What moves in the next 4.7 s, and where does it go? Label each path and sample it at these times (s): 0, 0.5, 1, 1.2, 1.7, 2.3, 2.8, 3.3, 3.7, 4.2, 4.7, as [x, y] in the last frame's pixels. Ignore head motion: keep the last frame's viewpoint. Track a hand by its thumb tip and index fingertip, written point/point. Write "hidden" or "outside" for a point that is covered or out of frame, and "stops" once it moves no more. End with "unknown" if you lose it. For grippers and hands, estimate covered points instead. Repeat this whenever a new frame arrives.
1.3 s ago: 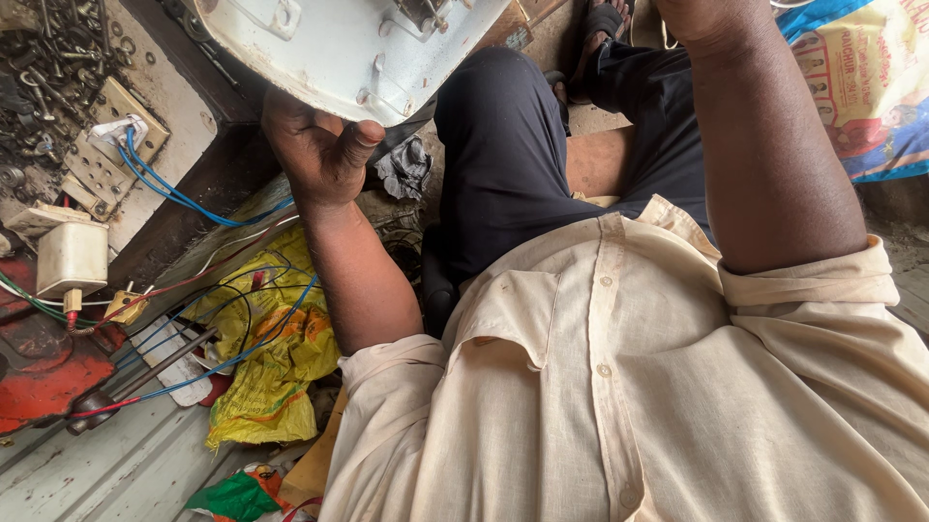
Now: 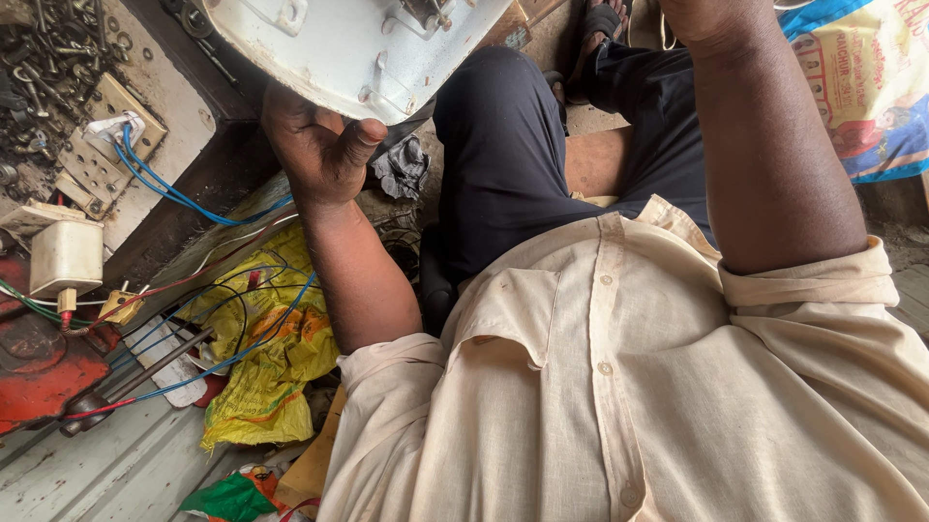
white table fan base with stand and wiring: [356, 43] [358, 41] [422, 25] outside outside outside outside outside outside outside outside
left hand: [372, 141]/[340, 58] [372, 138]/[340, 59] [372, 141]/[320, 21] [419, 105]/[353, 1] [427, 126]/outside [485, 95]/outside [501, 137]/outside [493, 166]/[371, 3] [490, 184]/[370, 6] [505, 175]/[318, 17] [507, 185]/[389, 6]

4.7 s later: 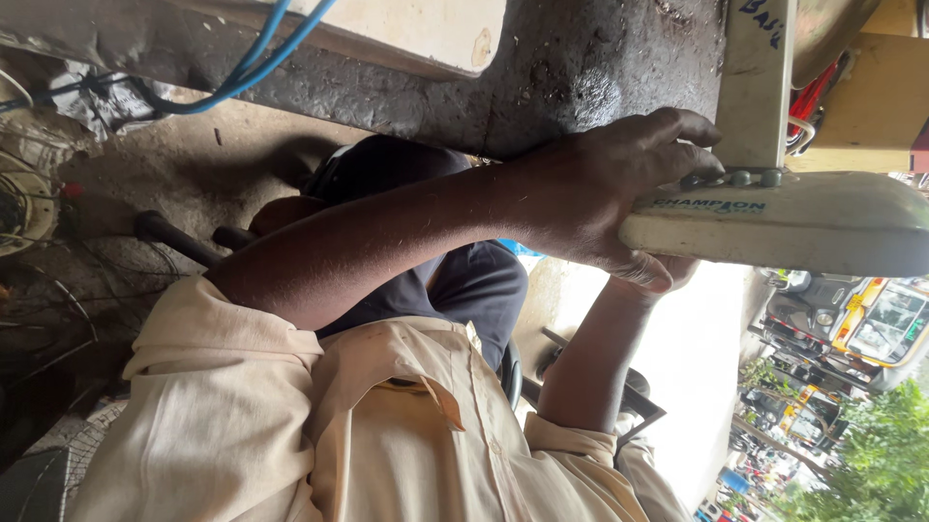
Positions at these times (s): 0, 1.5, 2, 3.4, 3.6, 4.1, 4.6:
white table fan base with stand and wiring: [777, 222] [783, 234] [782, 241] [776, 228] [771, 215] [750, 195] [696, 133]
left hand: [664, 284]/[718, 166] [650, 300]/[719, 138] [652, 306]/[726, 166] [653, 295]/[744, 177] [656, 287]/[730, 159] [641, 266]/[710, 117] [631, 188]/[667, 109]
right hand: [716, 226]/[698, 171] [716, 231]/[708, 182] [717, 234]/[714, 186] [711, 235]/[702, 176] [709, 224]/[694, 168] [699, 213]/[690, 161] [677, 178]/[683, 157]

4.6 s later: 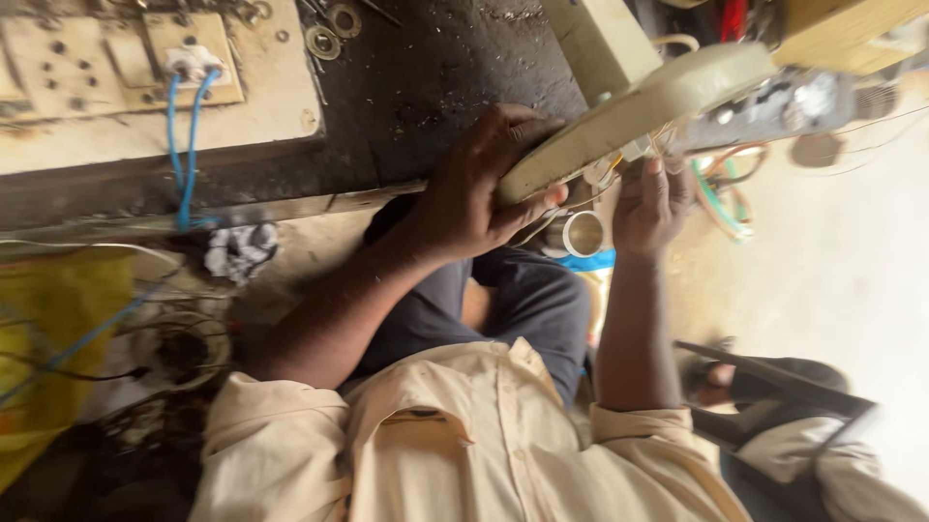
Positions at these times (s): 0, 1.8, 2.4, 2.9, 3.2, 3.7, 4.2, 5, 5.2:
white table fan base with stand and wiring: [639, 119] [634, 72] [708, 118] [703, 112] [700, 111] [705, 112] [704, 107] stops
red-handled screwdriver: hidden hidden [674, 277] [686, 257] [684, 247] [701, 243] [715, 224] [711, 219] [702, 217]
left hand: [562, 195]/[560, 121] [559, 160]/[553, 110] [648, 161]/[731, 6] [637, 155]/[717, 16] [637, 146]/[713, 16] [643, 143]/[713, 18] [645, 144]/[717, 19] [639, 121]/[726, 10] [638, 118]/[733, 6]

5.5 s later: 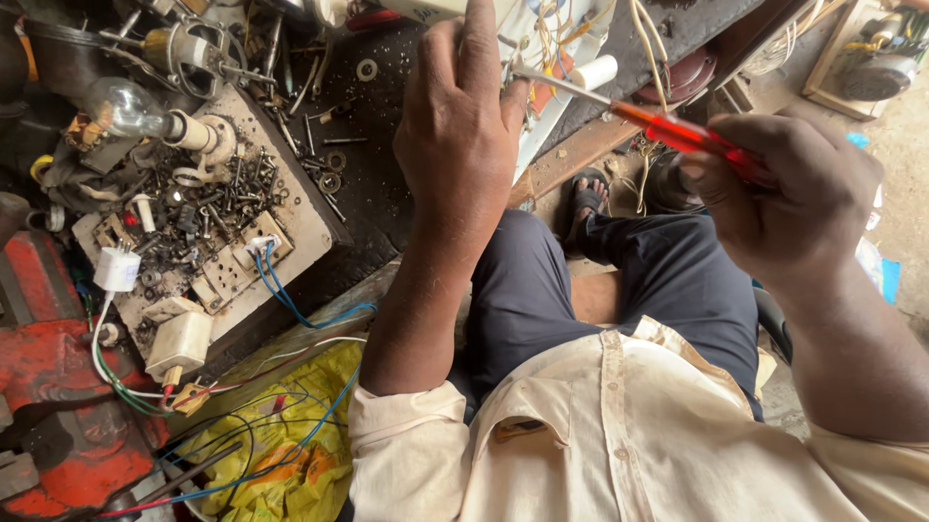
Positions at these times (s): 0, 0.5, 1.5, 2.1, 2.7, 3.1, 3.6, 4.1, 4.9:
white table fan base with stand and wiring: [556, 51] [556, 53] [548, 61] [549, 68] [545, 70] [546, 68] [544, 68] [546, 74] [539, 55]
red-handled screwdriver: [646, 120] [646, 120] [674, 108] [667, 107] [659, 104] [657, 109] [652, 100] [652, 110] [660, 112]
left hand: [530, 83]/outside [533, 89]/[493, 0] [514, 45]/[511, 51] [527, 64]/[519, 46] [514, 51]/[511, 52] [515, 50]/[512, 47] [515, 50]/[506, 50] [513, 50]/[509, 48] [513, 58]/[510, 64]
right hand: [695, 157]/[724, 136] [734, 142]/[771, 96] [726, 142]/[796, 93] [721, 138]/[779, 92] [712, 136]/[772, 91] [711, 138]/[754, 113] [722, 135]/[751, 104] [729, 125]/[749, 95] [710, 148]/[747, 108]

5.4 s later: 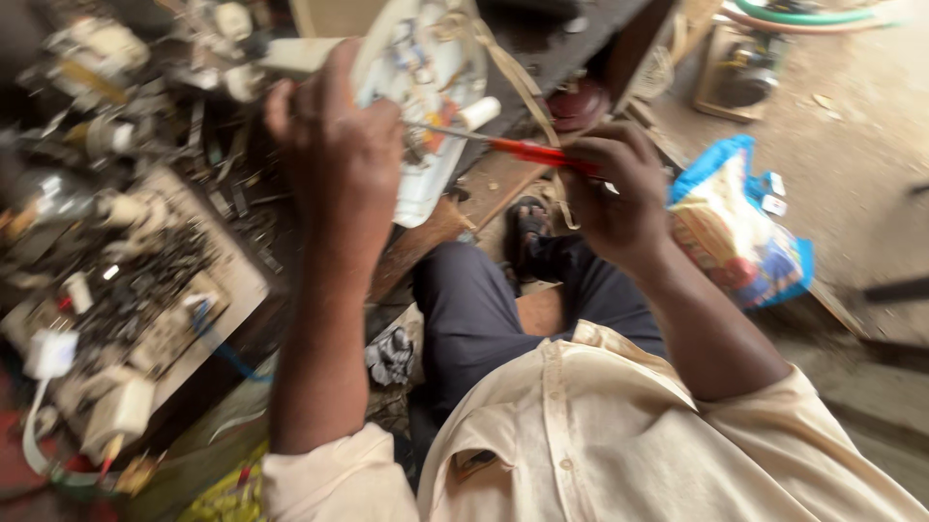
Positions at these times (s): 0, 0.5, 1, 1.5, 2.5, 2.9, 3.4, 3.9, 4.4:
white table fan base with stand and wiring: [421, 94] [369, 205] stops
red-handled screwdriver: [523, 149] [610, 223] [583, 240] [525, 220] [477, 196] [482, 197] [483, 196] [497, 198] [512, 217]
left hand: [396, 116]/[391, 121] [328, 211]/[318, 199] [279, 237]/[276, 228] [450, 255]/[457, 239] [433, 188]/[422, 158] [462, 187]/[471, 181] [461, 193]/[467, 173] [483, 198]/[491, 180] [508, 217]/[511, 200]
right hand: [568, 172]/[573, 148] [651, 239]/[647, 245] [626, 255]/[629, 247] [572, 240]/[583, 228] [532, 226]/[530, 201] [522, 229]/[521, 217] [523, 211]/[526, 202] [455, 181]/[453, 174] [420, 183]/[420, 183]

